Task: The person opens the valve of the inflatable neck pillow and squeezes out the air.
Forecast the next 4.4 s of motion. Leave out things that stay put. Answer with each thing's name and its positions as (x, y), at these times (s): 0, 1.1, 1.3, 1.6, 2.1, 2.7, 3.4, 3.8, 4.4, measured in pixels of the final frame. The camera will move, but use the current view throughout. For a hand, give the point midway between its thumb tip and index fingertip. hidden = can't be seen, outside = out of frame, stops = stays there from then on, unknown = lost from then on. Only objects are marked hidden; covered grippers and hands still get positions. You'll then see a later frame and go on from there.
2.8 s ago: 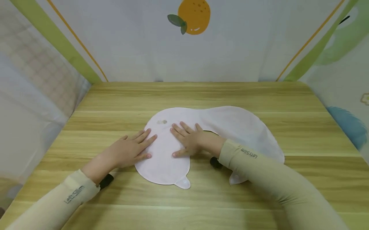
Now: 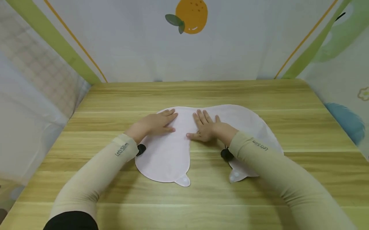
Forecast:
right hand: (188, 123) (203, 124) (207, 124) (214, 123) (219, 121) (228, 121) (239, 122) (244, 123) (249, 124)

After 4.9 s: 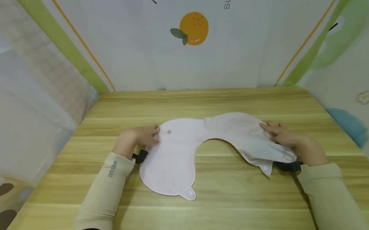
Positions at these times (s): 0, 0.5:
right hand: (261, 131) (276, 128)

